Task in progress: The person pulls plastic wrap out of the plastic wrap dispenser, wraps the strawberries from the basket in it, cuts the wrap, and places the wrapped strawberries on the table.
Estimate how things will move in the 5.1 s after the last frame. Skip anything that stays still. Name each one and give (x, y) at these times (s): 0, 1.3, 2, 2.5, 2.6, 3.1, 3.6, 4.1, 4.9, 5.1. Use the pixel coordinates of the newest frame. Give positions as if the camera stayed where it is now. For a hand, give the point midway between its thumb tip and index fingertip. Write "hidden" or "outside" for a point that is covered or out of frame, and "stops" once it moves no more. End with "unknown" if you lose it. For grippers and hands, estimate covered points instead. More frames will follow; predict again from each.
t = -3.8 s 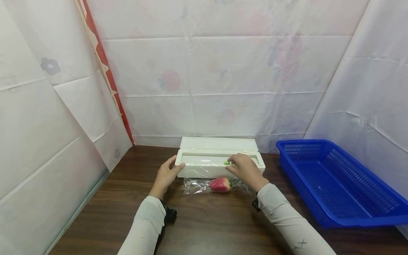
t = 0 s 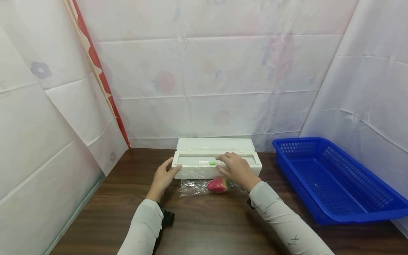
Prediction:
green slide cutter: (212, 163) (209, 162) (206, 162) (203, 163) (203, 162) (203, 162) (203, 164) (202, 163) (199, 162) (198, 163)
right hand: (211, 164) (204, 166) (202, 165) (201, 165) (201, 165) (200, 166) (197, 165) stops

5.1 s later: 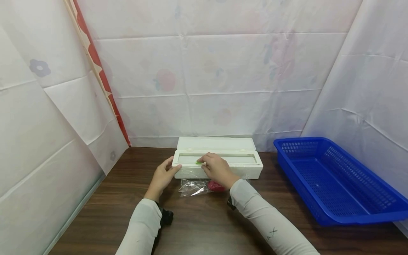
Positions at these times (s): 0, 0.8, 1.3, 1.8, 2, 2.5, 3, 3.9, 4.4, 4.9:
green slide cutter: (199, 162) (196, 162) (193, 162) (192, 162) (192, 162) (192, 162) (191, 162) (187, 162) stops
right hand: (194, 165) (193, 165) (191, 164) (192, 163) (191, 161) (185, 164) (185, 165) (183, 164) (182, 164) (181, 161)

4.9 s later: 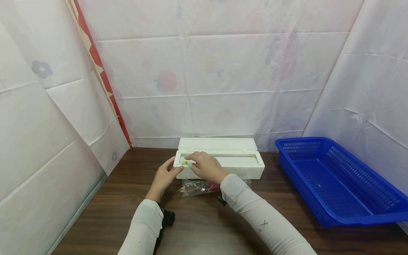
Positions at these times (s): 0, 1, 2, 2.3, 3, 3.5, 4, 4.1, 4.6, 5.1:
sheet of clear plastic wrap: (205, 187) (205, 187) (205, 187) (205, 187) (205, 187) (205, 187) (215, 181) (215, 181) (218, 182) (217, 187)
left hand: (174, 161) (174, 161) (172, 161) (173, 161) (174, 157) (188, 160) (208, 182) (208, 181) (211, 187) (211, 191)
right hand: (183, 161) (178, 162) (171, 163) (173, 159) (201, 154) (214, 164) (221, 179) (222, 180) (217, 185) (217, 190)

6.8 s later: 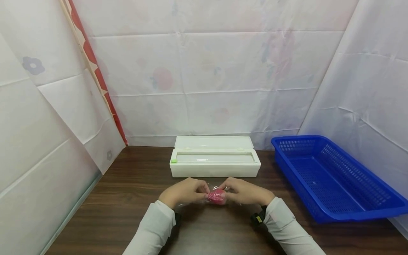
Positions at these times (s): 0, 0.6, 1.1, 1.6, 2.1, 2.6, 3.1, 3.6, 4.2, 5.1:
red strawberry: (217, 196) (217, 195) (218, 194) (216, 193) (215, 192) (215, 190) (215, 191) (215, 187) (214, 179) (212, 168)
sheet of clear plastic wrap: (215, 196) (217, 195) (217, 194) (216, 193) (215, 192) (215, 190) (215, 191) (215, 187) (214, 179) (213, 168)
left hand: (202, 197) (210, 195) (210, 192) (208, 190) (206, 188) (207, 191) (210, 188) (208, 189) (211, 180) (209, 171)
right hand: (215, 195) (214, 192) (216, 189) (213, 195) (212, 192) (212, 190) (212, 193) (211, 189) (213, 177) (220, 163)

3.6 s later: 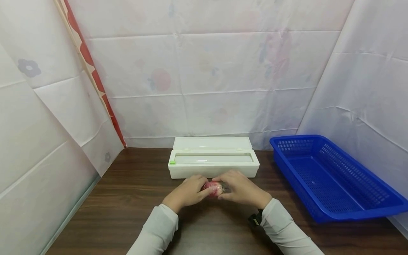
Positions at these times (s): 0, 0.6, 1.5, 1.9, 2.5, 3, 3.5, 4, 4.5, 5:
red strawberry: (214, 188) (213, 180) (210, 169) (210, 167) (213, 166) (214, 166) (217, 170) (210, 165) stops
sheet of clear plastic wrap: (214, 188) (213, 180) (212, 169) (211, 167) (214, 166) (214, 166) (218, 170) (212, 165) stops
left hand: (207, 190) (210, 181) (207, 172) (207, 168) (209, 167) (211, 169) (215, 172) (207, 168) stops
right hand: (210, 190) (212, 178) (219, 163) (219, 161) (218, 169) (212, 175) (204, 181) (223, 166) (222, 165) (218, 167)

